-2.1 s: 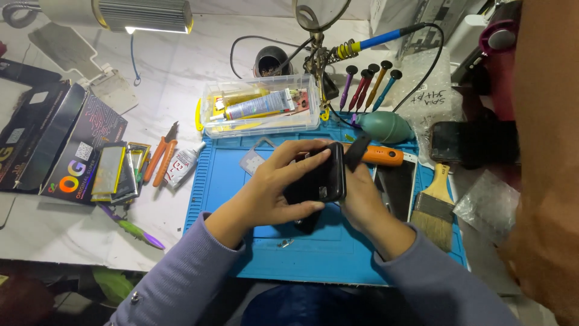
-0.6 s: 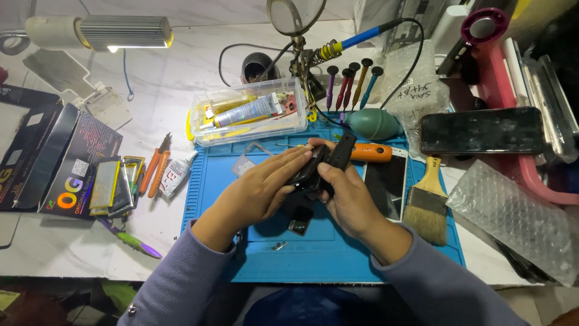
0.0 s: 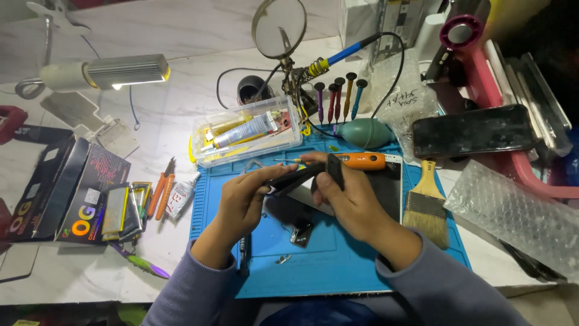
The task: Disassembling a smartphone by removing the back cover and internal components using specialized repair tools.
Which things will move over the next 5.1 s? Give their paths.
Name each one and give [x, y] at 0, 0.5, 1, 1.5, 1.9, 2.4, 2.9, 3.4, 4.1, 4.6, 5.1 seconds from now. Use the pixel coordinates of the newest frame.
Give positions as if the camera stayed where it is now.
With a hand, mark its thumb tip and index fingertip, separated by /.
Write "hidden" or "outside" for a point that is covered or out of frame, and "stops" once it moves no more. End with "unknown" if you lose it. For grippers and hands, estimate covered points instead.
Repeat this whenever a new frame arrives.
black smartphone: [295, 178] [283, 186] [277, 209] [277, 202] [274, 186] [282, 177] [274, 177] [269, 175] [275, 177] [277, 184] [274, 181]
black utility knife: [335, 172] [371, 176] [348, 184] [327, 206] [317, 216] [366, 174] [355, 176] [351, 181] [344, 184] [344, 198] [343, 210]
left hand: [268, 188]/[288, 167] [254, 179]/[278, 173] [258, 192]/[278, 192] [259, 182]/[276, 190] [255, 175]/[272, 174] [256, 167]/[269, 165] [248, 163]/[255, 156] [296, 191]/[248, 143] [301, 198]/[256, 147] [299, 213]/[262, 150] [289, 206]/[254, 151]
right hand: [323, 173]/[305, 160] [329, 181]/[328, 166] [312, 207]/[310, 201] [300, 214]/[295, 206] [298, 200]/[292, 195] [321, 172]/[329, 164] [321, 172]/[323, 160] [320, 180]/[325, 166] [312, 189]/[314, 174] [309, 204]/[305, 190] [305, 210]/[301, 199]

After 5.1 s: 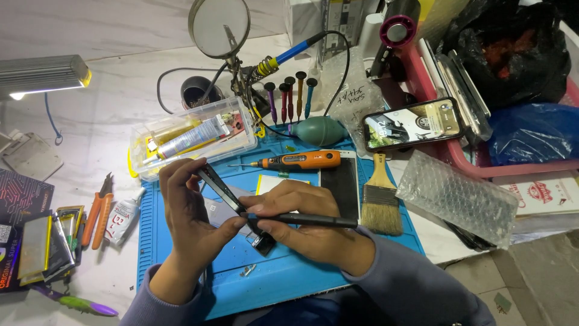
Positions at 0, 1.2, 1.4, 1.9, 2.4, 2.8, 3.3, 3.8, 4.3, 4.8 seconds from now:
black smartphone: [225, 194] [222, 196] [221, 195] [219, 193] [219, 192] [216, 189] [220, 207] [223, 214] [210, 227] [205, 229]
black utility knife: [300, 219] [295, 223] [292, 223] [288, 229] [280, 255] [287, 230] [295, 214] [297, 218] [292, 232] [291, 243]
left hand: [244, 219]/[200, 164] [241, 225]/[213, 178] [237, 223]/[211, 176] [234, 223]/[206, 177] [236, 217]/[206, 177] [233, 217]/[204, 174] [213, 213]/[198, 182] [192, 244]/[227, 187] [226, 288]/[212, 191] [225, 285]/[205, 200]
right hand: [261, 224]/[256, 213] [253, 225]/[251, 216] [252, 224]/[249, 215] [250, 224]/[246, 217] [243, 231]/[240, 227] [248, 222]/[246, 215] [258, 220]/[260, 205] [259, 222]/[260, 204] [253, 242]/[249, 225] [248, 250]/[247, 236]

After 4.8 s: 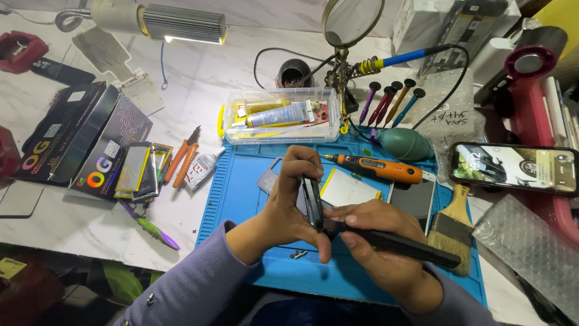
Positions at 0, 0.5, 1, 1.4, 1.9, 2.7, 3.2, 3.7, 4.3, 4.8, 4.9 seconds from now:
black smartphone: [312, 202] [304, 190] [318, 189] [318, 188] [312, 184] [312, 177] [318, 183] [320, 204] stops
black utility knife: [394, 243] [371, 253] [396, 249] [388, 259] [373, 244] [363, 252] [390, 226] [405, 191] [405, 184] [406, 186] [407, 189]
left hand: [320, 260]/[318, 175] [302, 232]/[317, 177] [328, 218]/[332, 172] [327, 217]/[329, 176] [319, 201]/[315, 165] [326, 200]/[315, 164] [332, 203]/[319, 156] [338, 194]/[323, 151] [330, 182]/[314, 144] [320, 175]/[311, 144] [320, 174]/[309, 143]
right hand: [344, 235]/[349, 221] [327, 232]/[329, 226] [349, 228]/[358, 218] [349, 229]/[360, 221] [336, 216]/[346, 214] [333, 215]/[338, 217] [337, 208]/[343, 206] [369, 183]/[374, 174] [372, 172]/[378, 166] [373, 175]/[378, 168] [370, 179]/[375, 171]

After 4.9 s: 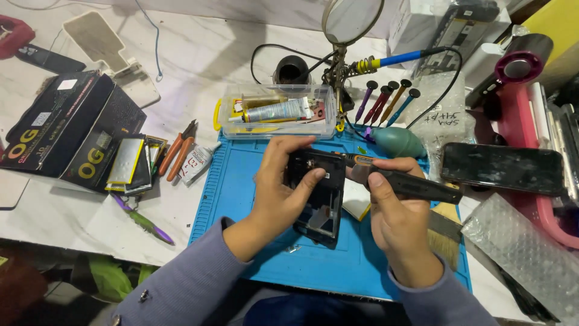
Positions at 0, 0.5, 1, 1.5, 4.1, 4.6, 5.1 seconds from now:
black smartphone: [318, 197] [332, 200] [328, 196] [329, 190] hidden hidden [310, 178]
black utility knife: [405, 184] [411, 218] [402, 223] [404, 223] hidden hidden [374, 224]
left hand: [321, 167]/[311, 136] [338, 210]/[338, 160] [334, 227]/[339, 156] [338, 229]/[334, 154] unknown
right hand: [369, 174]/[374, 166] [366, 207]/[376, 194] [357, 214]/[368, 200] [359, 212]/[367, 198] outside outside [352, 207]/[365, 191]

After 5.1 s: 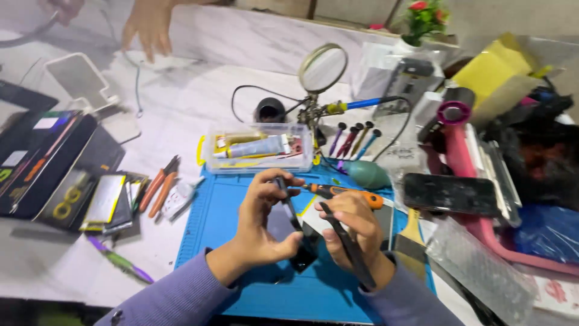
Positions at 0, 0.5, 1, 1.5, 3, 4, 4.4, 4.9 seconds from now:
black smartphone: [291, 210] [281, 208] [269, 207] [307, 231] [243, 187] [255, 184] [267, 193] [269, 197]
black utility knife: [348, 246] [355, 250] [325, 254] [340, 251] [310, 254] [331, 220] [306, 229] [304, 228]
left hand: [301, 237]/[285, 199] [293, 231]/[280, 200] [275, 213]/[249, 185] [293, 201]/[311, 205] [233, 182]/[232, 166] [246, 170]/[236, 158] [286, 197]/[241, 152] [287, 198]/[254, 151]
right hand: [329, 233]/[339, 218] [326, 238]/[325, 221] [305, 232]/[296, 214] [325, 231]/[311, 225] [293, 220]/[285, 219] [310, 212]/[297, 205] [288, 228]/[290, 229] [290, 228]/[293, 230]

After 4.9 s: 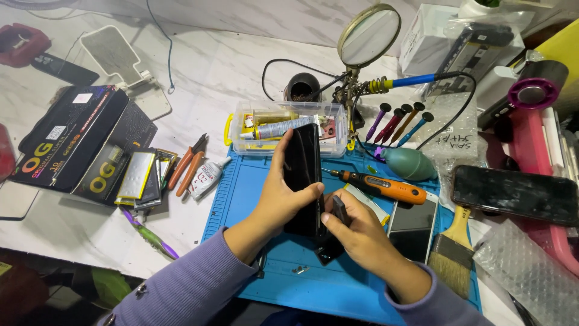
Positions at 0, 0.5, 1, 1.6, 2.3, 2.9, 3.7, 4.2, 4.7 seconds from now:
black smartphone: [303, 180] [310, 185] [321, 187] [321, 188] [330, 197] [334, 181] [337, 189] [342, 191] [338, 197]
black utility knife: [338, 217] [404, 199] [380, 218] [368, 227] [390, 212] [428, 203] [399, 227] [412, 215] [395, 219]
left hand: [323, 184]/[291, 129] [329, 198]/[295, 128] [339, 209]/[307, 143] [344, 207]/[307, 148] [344, 218]/[320, 144] [329, 215]/[319, 138] [325, 213]/[336, 149] [325, 219]/[342, 152] [325, 228]/[355, 169]
right hand: [323, 216]/[326, 217] [382, 189]/[362, 190] [361, 201]/[363, 186] [354, 205]/[358, 191] [370, 186]/[357, 179] [401, 183]/[401, 173] [371, 203]/[372, 198] [383, 192]/[380, 185] [372, 190]/[372, 186]

